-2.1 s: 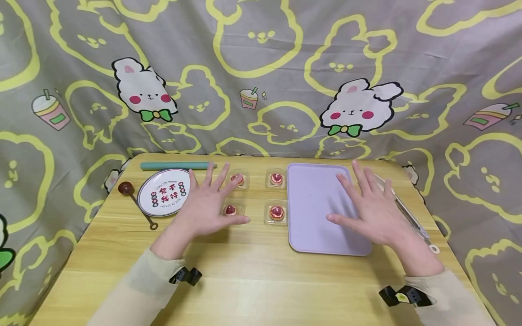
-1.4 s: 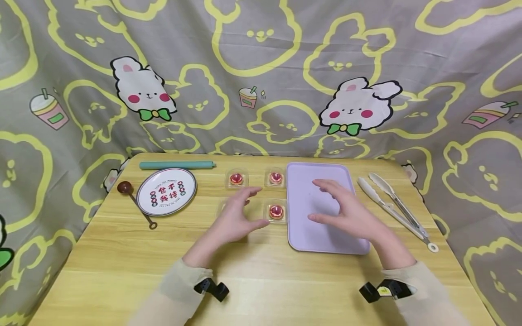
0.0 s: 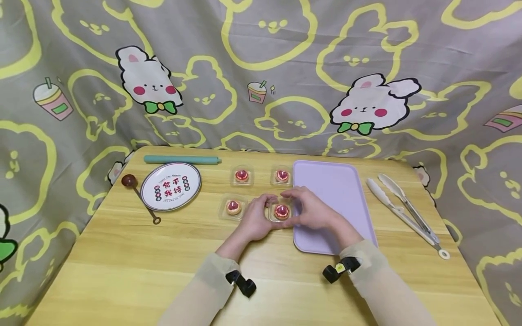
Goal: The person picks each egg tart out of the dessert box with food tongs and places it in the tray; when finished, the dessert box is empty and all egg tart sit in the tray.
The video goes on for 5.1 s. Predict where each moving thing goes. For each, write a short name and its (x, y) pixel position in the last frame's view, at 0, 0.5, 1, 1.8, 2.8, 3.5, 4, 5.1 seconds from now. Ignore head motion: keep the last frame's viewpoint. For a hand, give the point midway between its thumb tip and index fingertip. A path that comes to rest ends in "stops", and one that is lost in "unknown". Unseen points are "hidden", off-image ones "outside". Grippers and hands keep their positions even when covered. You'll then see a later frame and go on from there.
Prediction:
clear plastic dome lid: (281, 210) (281, 210) (281, 209) (281, 209) (285, 207) (280, 213) (280, 214) (282, 228)
left hand: (281, 212) (282, 215) (280, 214) (281, 214) (284, 205) (273, 205) (269, 200) (275, 224)
right hand: (282, 210) (282, 212) (285, 212) (288, 207) (295, 210) (293, 210) (292, 208) (290, 226)

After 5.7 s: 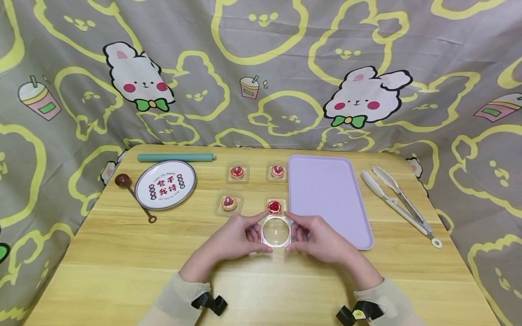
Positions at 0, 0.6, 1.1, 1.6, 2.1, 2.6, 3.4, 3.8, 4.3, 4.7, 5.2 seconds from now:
clear plastic dome lid: (229, 203) (229, 203) (229, 203) (229, 203) (229, 203) (229, 203) (235, 200) (251, 203) (262, 212) (267, 212) (270, 210)
left hand: (270, 232) (270, 237) (265, 233) (226, 208) (227, 200) (229, 207) (229, 204) (226, 202) (250, 210) (257, 211) (260, 210)
right hand: (285, 232) (283, 237) (284, 236) (269, 218) (238, 200) (230, 205) (241, 199) (254, 203) (264, 212) (273, 213) (280, 209)

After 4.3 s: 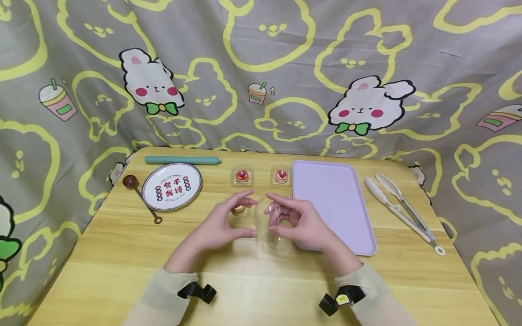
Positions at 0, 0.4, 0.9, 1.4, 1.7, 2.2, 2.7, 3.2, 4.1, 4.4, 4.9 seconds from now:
clear plastic dome lid: (268, 215) (273, 214) (275, 213) (268, 215) (267, 214) (267, 220) (249, 228) (238, 234) (243, 238) stops
left hand: (255, 213) (262, 213) (265, 213) (261, 217) (260, 215) (260, 219) (245, 229) (233, 235) (223, 219) (234, 199) (273, 176)
right hand: (269, 214) (278, 215) (285, 212) (281, 218) (280, 216) (276, 220) (255, 230) (244, 235) (252, 230) (269, 204) (291, 175)

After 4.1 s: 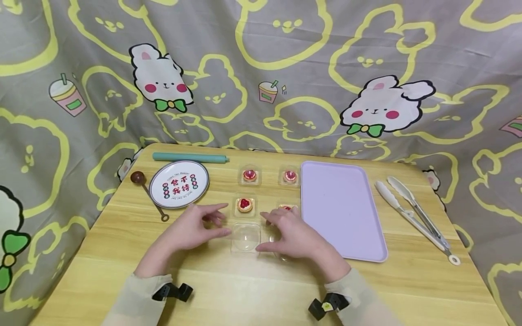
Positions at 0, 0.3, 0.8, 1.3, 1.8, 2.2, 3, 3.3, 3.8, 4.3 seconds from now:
clear plastic dome lid: (290, 176) (290, 176) (290, 176) (290, 176) (291, 175) (291, 174) (292, 174) (292, 173) (296, 174) (294, 189)
left hand: (230, 220) (242, 200) (282, 177) (285, 173) (289, 178) (289, 179) (289, 178) (287, 176) (286, 171) (291, 189)
right hand: (259, 232) (277, 206) (300, 177) (296, 173) (294, 174) (294, 175) (296, 176) (299, 174) (302, 175) (298, 192)

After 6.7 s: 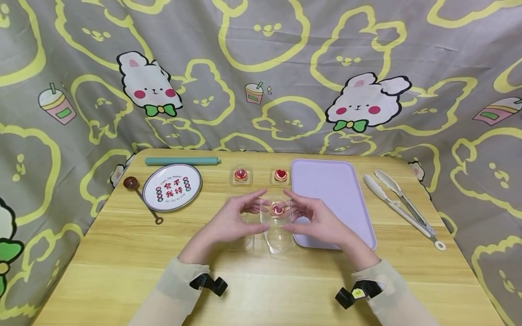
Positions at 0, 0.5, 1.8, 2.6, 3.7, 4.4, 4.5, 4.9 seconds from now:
clear plastic dome lid: (276, 210) (264, 213) (210, 231) (218, 237) stops
left hand: (268, 209) (257, 213) (201, 231) (210, 238) (222, 184) (236, 176) (237, 178) (238, 180)
right hand: (284, 210) (271, 214) (216, 233) (224, 240) (250, 184) (244, 173) (243, 174) (244, 180)

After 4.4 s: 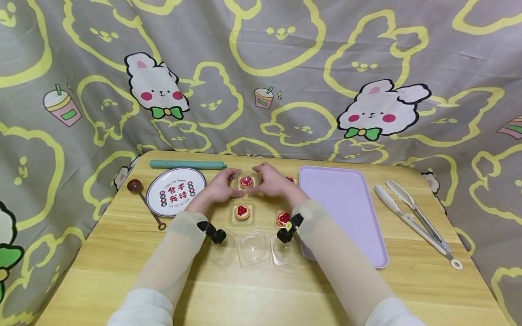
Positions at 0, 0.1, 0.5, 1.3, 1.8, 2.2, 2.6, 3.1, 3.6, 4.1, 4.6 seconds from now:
clear plastic dome lid: (246, 182) (246, 182) (248, 183) (250, 180) (256, 173) (264, 176) (266, 185) (272, 201) (275, 206) (274, 210) (275, 222)
left hand: (242, 182) (243, 184) (244, 187) (244, 185) (242, 182) (236, 177) (251, 177) (265, 198) (268, 210) (266, 209) (268, 215)
right hand: (250, 179) (250, 181) (250, 187) (251, 181) (258, 174) (264, 176) (267, 185) (280, 200) (286, 206) (285, 211) (284, 217)

